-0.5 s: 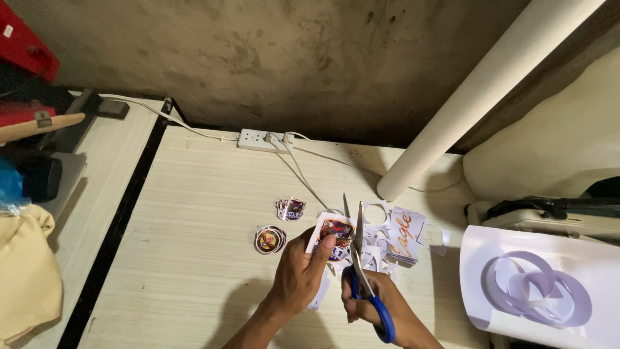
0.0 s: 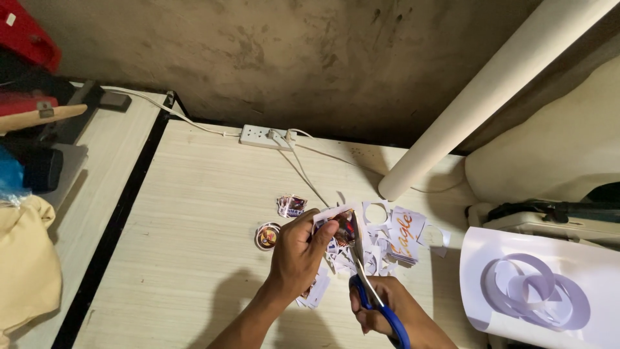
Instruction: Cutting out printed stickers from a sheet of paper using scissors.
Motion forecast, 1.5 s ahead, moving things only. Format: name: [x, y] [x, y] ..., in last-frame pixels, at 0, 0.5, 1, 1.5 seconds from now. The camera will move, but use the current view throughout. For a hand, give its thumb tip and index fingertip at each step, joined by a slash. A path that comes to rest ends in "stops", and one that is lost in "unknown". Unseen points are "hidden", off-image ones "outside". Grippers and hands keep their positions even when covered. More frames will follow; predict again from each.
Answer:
printed sticker sheet piece: [338, 229] [349, 231] [355, 232] [358, 233]
left hand: [335, 223]/[340, 217] [330, 211]/[322, 230] [334, 210]/[322, 235] [336, 210]/[321, 240]
right hand: [362, 316]/[361, 310] [361, 323]/[362, 319] stops

